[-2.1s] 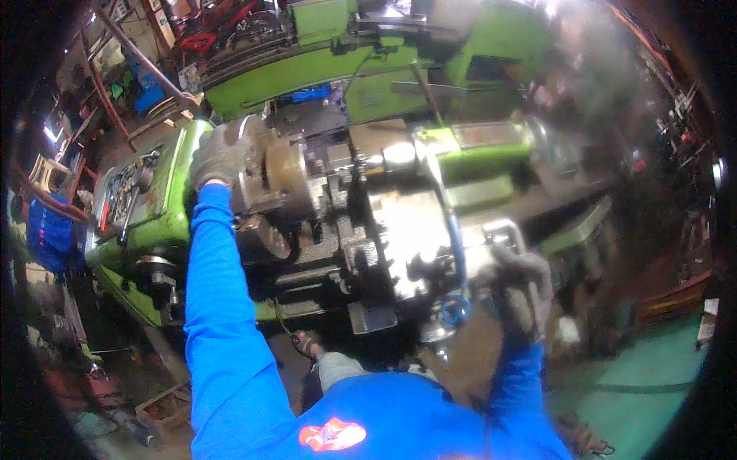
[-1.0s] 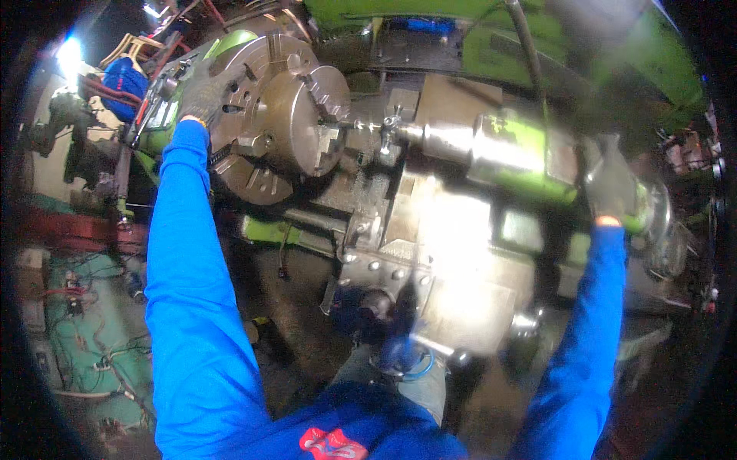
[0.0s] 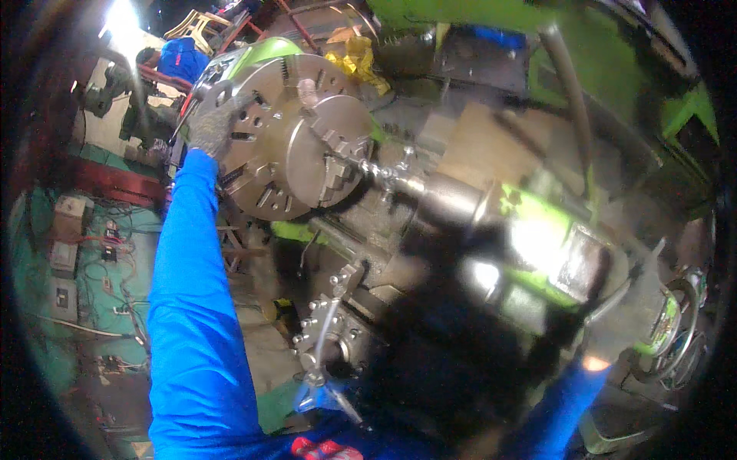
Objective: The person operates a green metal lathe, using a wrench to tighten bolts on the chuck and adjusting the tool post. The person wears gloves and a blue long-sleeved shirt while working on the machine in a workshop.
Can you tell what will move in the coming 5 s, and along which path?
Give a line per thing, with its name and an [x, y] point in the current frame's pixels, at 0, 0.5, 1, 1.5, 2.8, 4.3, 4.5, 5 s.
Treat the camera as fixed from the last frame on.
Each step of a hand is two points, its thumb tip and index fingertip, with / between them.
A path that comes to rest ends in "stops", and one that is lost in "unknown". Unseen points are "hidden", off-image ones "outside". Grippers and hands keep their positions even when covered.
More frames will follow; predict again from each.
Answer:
large round steel lathe chuck: [288, 138] [283, 141] [294, 140] [280, 135] [252, 150] stops
L-shaped metal wrench: [624, 287] [650, 281] [603, 404] [517, 278] [413, 140] [429, 160] [424, 158] [416, 162]
left hand: [240, 103]/[229, 91] [249, 97]/[231, 87] [277, 83]/[255, 75] [260, 83]/[239, 78] [227, 90]/[217, 95] stops
right hand: [625, 247]/[639, 238] [644, 287]/[659, 253] [593, 405]/[626, 383] [479, 263]/[502, 244] [399, 187]/[394, 169] [438, 171]/[436, 151] [432, 172]/[432, 153] [423, 173]/[414, 147]

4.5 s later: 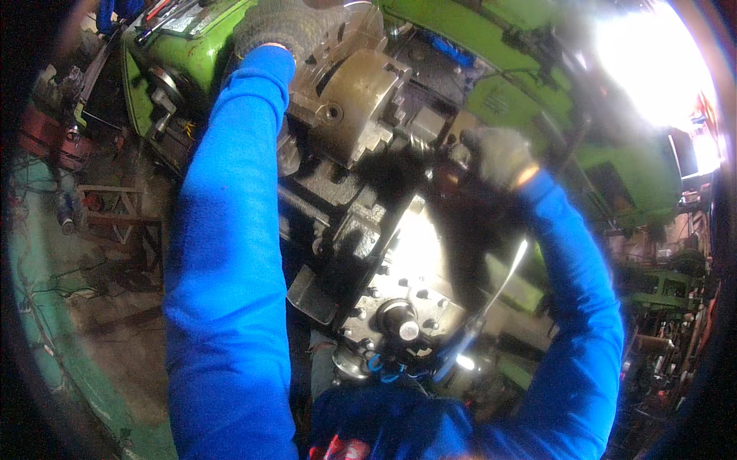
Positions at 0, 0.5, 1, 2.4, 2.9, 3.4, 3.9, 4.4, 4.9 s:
large round steel lathe chuck: [326, 78] [328, 75] [327, 78] [323, 72] [321, 75] [330, 72] [338, 65] stops
L-shaped metal wrench: [470, 149] [469, 151] [488, 125] [432, 212] [430, 191] [431, 183] [427, 183] [429, 185] [434, 184]
left hand: [354, 4]/outside [359, 1]/outside [352, 11]/outside [363, 1]/outside [368, 4]/[327, 3] [348, 5]/outside stops
right hand: [475, 162]/[476, 148] [473, 161]/[469, 139] [488, 135]/[475, 116] [438, 223]/[425, 213] [450, 222]/[429, 203] [447, 207]/[436, 196] [431, 198]/[442, 191] [441, 206]/[438, 191] [446, 213]/[448, 203]

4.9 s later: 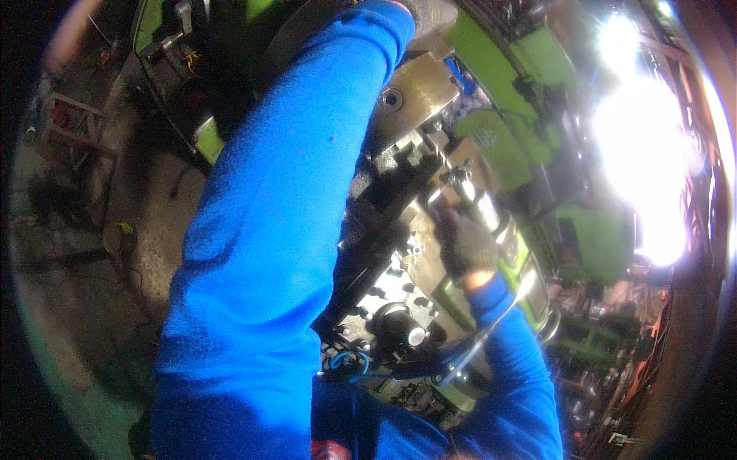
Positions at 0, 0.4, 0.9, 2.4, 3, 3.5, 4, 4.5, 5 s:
large round steel lathe chuck: [412, 52] [408, 50] [397, 51] [377, 55] hidden hidden hidden hidden [378, 53]
L-shaped metal wrench: [438, 195] [437, 195] [434, 194] [485, 184] [465, 149] [454, 146] [453, 146] [456, 149] [458, 150]
left hand: [453, 10]/outside [454, 8]/outside [463, 8]/outside [431, 6]/outside unknown
right hand: [443, 225]/[445, 216] [446, 220]/[446, 210] [442, 225]/[441, 218] [485, 190]/[482, 175] [471, 156]/[460, 155] [452, 148]/[441, 147] [456, 153]/[448, 152] [466, 161]/[462, 163] [460, 157]/[459, 157]

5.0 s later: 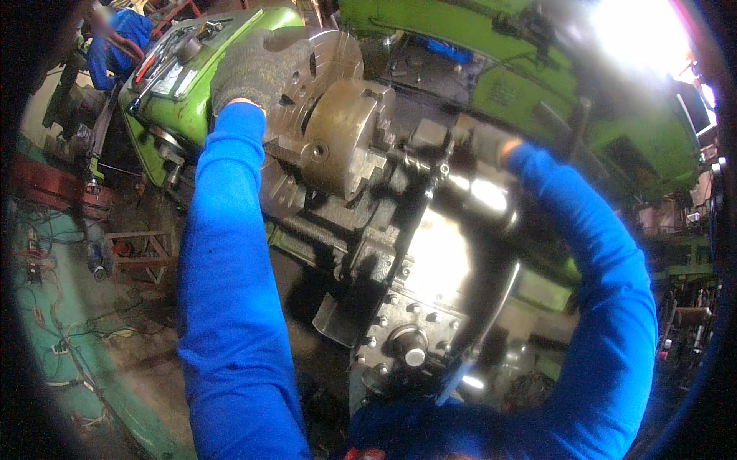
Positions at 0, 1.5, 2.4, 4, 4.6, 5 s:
L-shaped metal wrench: [455, 138] [532, 184] [527, 185] hidden hidden hidden
left hand: [307, 46]/[268, 32] [301, 48]/[269, 34] [246, 60]/[254, 41] [266, 53]/[231, 46] [272, 54]/[243, 50] [290, 49]/[252, 48]
right hand: [460, 145]/[461, 145] [531, 189]/[538, 184] [532, 197]/[534, 190] [517, 205]/[518, 198] [510, 219]/[512, 198] [502, 217]/[505, 199]

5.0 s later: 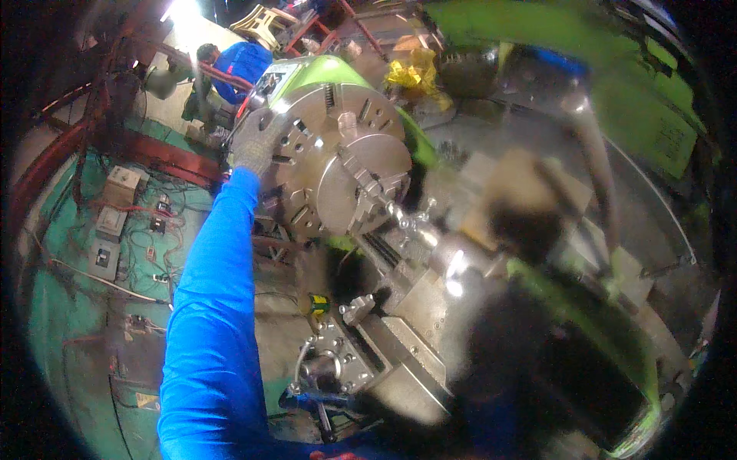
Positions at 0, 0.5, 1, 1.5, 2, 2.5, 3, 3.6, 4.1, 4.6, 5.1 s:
large round steel lathe chuck: [334, 159] [322, 165] [334, 155] [324, 164] [316, 169] [303, 169] [313, 161] [277, 166] [274, 156] [276, 158] [278, 162]
L-shaped metal wrench: hidden [466, 275] [517, 260] [520, 258] [526, 253] [519, 252] [507, 249] hidden hidden hidden [281, 281]
left hand: [285, 114]/[275, 111] [296, 121]/[274, 110] [306, 107]/[289, 91] [278, 115]/[266, 105] [281, 131]/[267, 116] [286, 160]/[265, 143] [303, 207]/[273, 190] [277, 199]/[250, 172] [295, 187]/[266, 151] [299, 225]/[277, 196] [276, 289]/[288, 276]
right hand: [446, 293]/[463, 271] [471, 280]/[488, 271] [504, 253]/[536, 256] [499, 256]/[534, 258] [507, 252]/[543, 257] [502, 252]/[539, 251] [499, 257]/[530, 253] [507, 267]/[534, 256] outside outside [300, 292]/[299, 278]

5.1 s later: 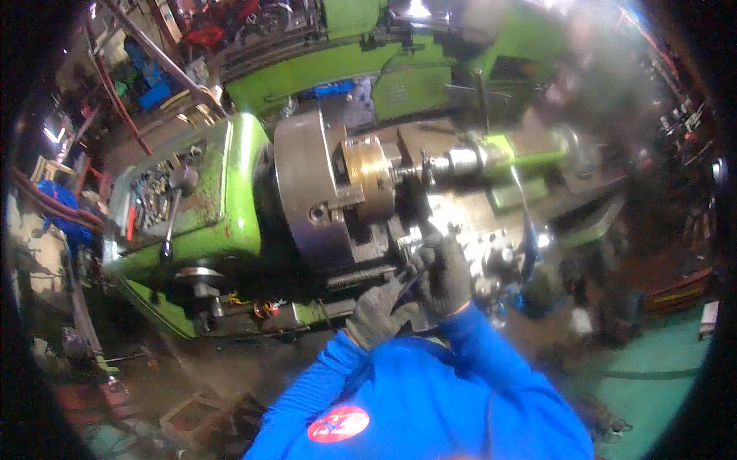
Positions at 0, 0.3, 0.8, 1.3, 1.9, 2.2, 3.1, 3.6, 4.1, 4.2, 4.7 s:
large round steel lathe chuck: [320, 191] [320, 191] [326, 170] [311, 192] [314, 200] stops
L-shaped metal wrench: [409, 284] [395, 271] hidden hidden [445, 202] [434, 197] [443, 196] [448, 195] hidden hidden hidden
left hand: [411, 300]/[406, 276] [385, 283]/[384, 273] [384, 196]/[376, 174] [324, 140]/[294, 121] [325, 137]/[298, 123] [327, 137]/[301, 124] [323, 141]/[294, 120] stops
right hand: [448, 236]/[430, 240] [408, 253]/[404, 243] [396, 252]/[395, 240] [401, 217]/[403, 212] [406, 194]/[414, 188] [406, 191]/[419, 183] [403, 187]/[416, 181] [413, 196]/[426, 194] [422, 180]/[438, 178] [425, 176]/[441, 174] [423, 170]/[445, 165]

